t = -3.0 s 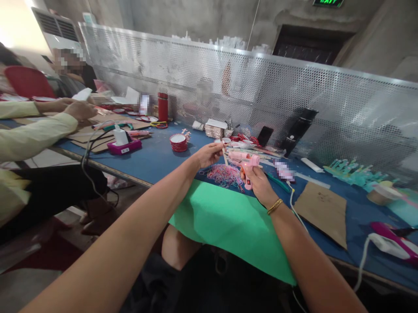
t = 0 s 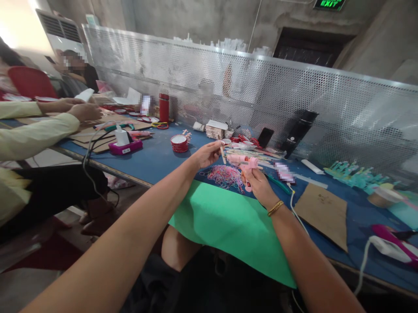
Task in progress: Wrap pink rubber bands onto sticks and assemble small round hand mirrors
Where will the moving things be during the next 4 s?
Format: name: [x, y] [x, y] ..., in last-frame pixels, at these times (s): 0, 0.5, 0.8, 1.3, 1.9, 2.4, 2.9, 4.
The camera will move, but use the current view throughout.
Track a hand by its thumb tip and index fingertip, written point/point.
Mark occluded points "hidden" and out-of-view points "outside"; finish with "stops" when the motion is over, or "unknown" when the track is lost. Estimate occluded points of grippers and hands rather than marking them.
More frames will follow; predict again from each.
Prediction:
pink hot glue gun: [248, 167] [247, 166] [248, 166] [319, 178] [324, 207] stops
flat wooden handle stick: [223, 156] [223, 156] [220, 149] [217, 145] [216, 143] [217, 148] [221, 156] hidden
left hand: [222, 143]/[224, 144] [223, 145]/[223, 146] [217, 138]/[218, 139] [212, 135]/[214, 136] [212, 134]/[213, 135] [214, 138]/[217, 140] [222, 145]/[225, 149] [213, 153]/[211, 149]
right hand: [245, 169]/[242, 177] [243, 169]/[241, 177] [242, 172]/[239, 174] [314, 186]/[319, 185] [326, 186]/[323, 182] [238, 133]/[236, 145] [224, 150]/[227, 153] unknown

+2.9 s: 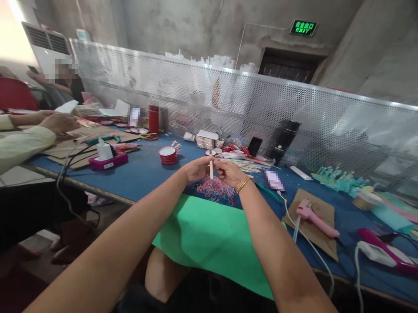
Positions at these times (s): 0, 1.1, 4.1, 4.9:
flat wooden handle stick: [212, 169] hidden [220, 157] [224, 156]
small round red-rimmed mirror: hidden [205, 162] [219, 166] [220, 165]
left hand: [212, 157]/[216, 160] [204, 164]/[202, 160] [220, 164]/[215, 161] [221, 162]/[218, 159]

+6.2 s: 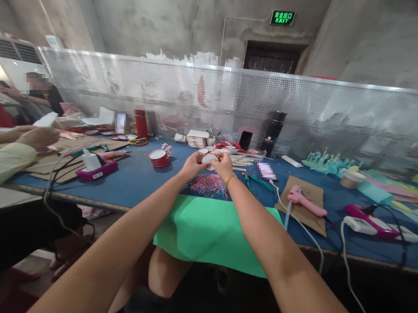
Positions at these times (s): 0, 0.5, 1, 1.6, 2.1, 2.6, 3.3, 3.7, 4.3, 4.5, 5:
flat wooden handle stick: hidden hidden hidden hidden [217, 153] [196, 158] [196, 163] stops
small round red-rimmed mirror: [210, 160] [210, 160] [209, 162] [208, 163] [205, 161] [191, 167] [193, 170] [189, 167] stops
thin wooden stick: hidden hidden hidden hidden hidden [235, 188] [240, 181] [214, 158] [216, 144] [219, 144] [221, 147]
green-handled cutting pliers: [256, 182] [256, 182] [256, 182] [256, 182] [256, 182] [256, 182] [256, 182] [256, 182] [250, 182] [242, 176] [224, 160]
left hand: [212, 165]/[205, 157] [212, 164]/[207, 157] [211, 166]/[207, 158] [211, 164]/[207, 157] [206, 162]/[202, 155] [190, 167]/[190, 163] [194, 164]/[188, 163] [218, 159]/[215, 163] [221, 148]/[223, 152] [223, 149]/[225, 154] [225, 149]/[226, 156]
right hand: [211, 161]/[217, 155] [211, 160]/[217, 155] [213, 159]/[219, 154] [211, 160]/[217, 154] [216, 154]/[222, 150] [235, 179]/[235, 176] [234, 180]/[235, 176] [215, 166]/[219, 162] [252, 181]/[254, 176] [253, 175]/[253, 172] [226, 157]/[228, 149]

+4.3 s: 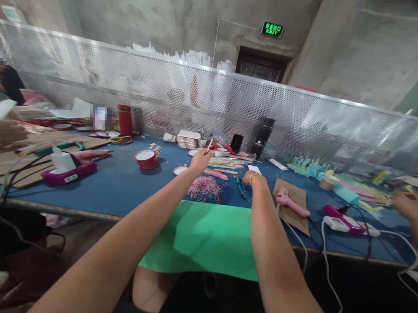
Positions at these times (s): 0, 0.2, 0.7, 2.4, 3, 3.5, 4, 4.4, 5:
thin wooden stick: [209, 146] [212, 147] [214, 150] hidden [202, 150] [203, 152] [202, 155] stops
green-handled cutting pliers: [241, 185] [234, 179] [218, 164] [212, 163] [211, 165] [213, 167] stops
right hand: [243, 184]/[244, 179] [244, 178]/[243, 175] [218, 160]/[221, 152] [209, 171]/[212, 166] [209, 174]/[212, 167] [212, 174]/[213, 169] [211, 176]/[213, 169] [211, 180]/[213, 176] [210, 178]/[212, 173]

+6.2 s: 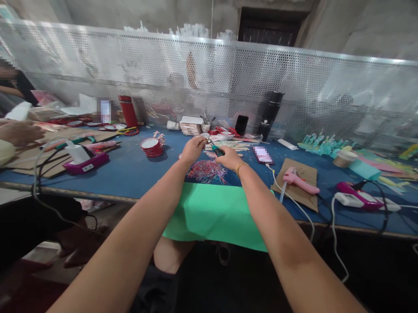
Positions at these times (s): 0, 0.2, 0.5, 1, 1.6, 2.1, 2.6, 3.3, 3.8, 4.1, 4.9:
thin wooden stick: [206, 139] [206, 140] [206, 140] [219, 150] hidden hidden [215, 149] [216, 148] [215, 148] [216, 148] [209, 136]
green-handled cutting pliers: [216, 150] [217, 151] [242, 153] [253, 162] stops
left hand: [205, 142]/[206, 147] [206, 143]/[205, 149] [206, 143]/[208, 145] [214, 152]/[215, 155] [214, 154]/[215, 156] [214, 152]/[215, 154] [214, 155]/[216, 154] [217, 152]/[218, 149] [214, 149]/[212, 148] [214, 150]/[211, 149] [209, 137]/[208, 137]
right hand: [215, 160]/[216, 158] [215, 161]/[216, 151] [236, 159]/[246, 153] [221, 150]/[222, 143] [220, 154]/[220, 155] [218, 152]/[220, 154] [221, 146]/[220, 143] unknown

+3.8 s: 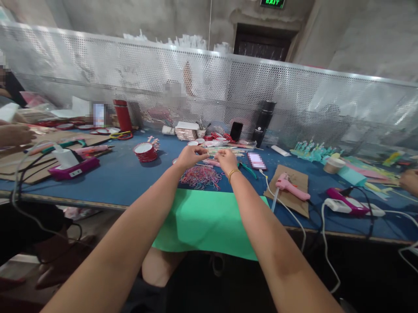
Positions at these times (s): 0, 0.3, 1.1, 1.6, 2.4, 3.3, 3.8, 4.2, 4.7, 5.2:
pink hot glue gun: [290, 187] [290, 187] [290, 187] [290, 187] [287, 185] [288, 183] [278, 156] [239, 168] [236, 171] [236, 171]
thin wooden stick: [210, 154] [211, 154] [204, 143] [203, 141] [196, 137] [198, 136] [208, 145] [213, 153] [212, 157] [212, 157]
left hand: [209, 156]/[207, 154] [209, 156]/[207, 155] [205, 144]/[203, 143] [201, 141]/[202, 140] [195, 136]/[195, 137] [194, 136]/[196, 136] [204, 145]/[207, 144] [209, 156]/[213, 155] stops

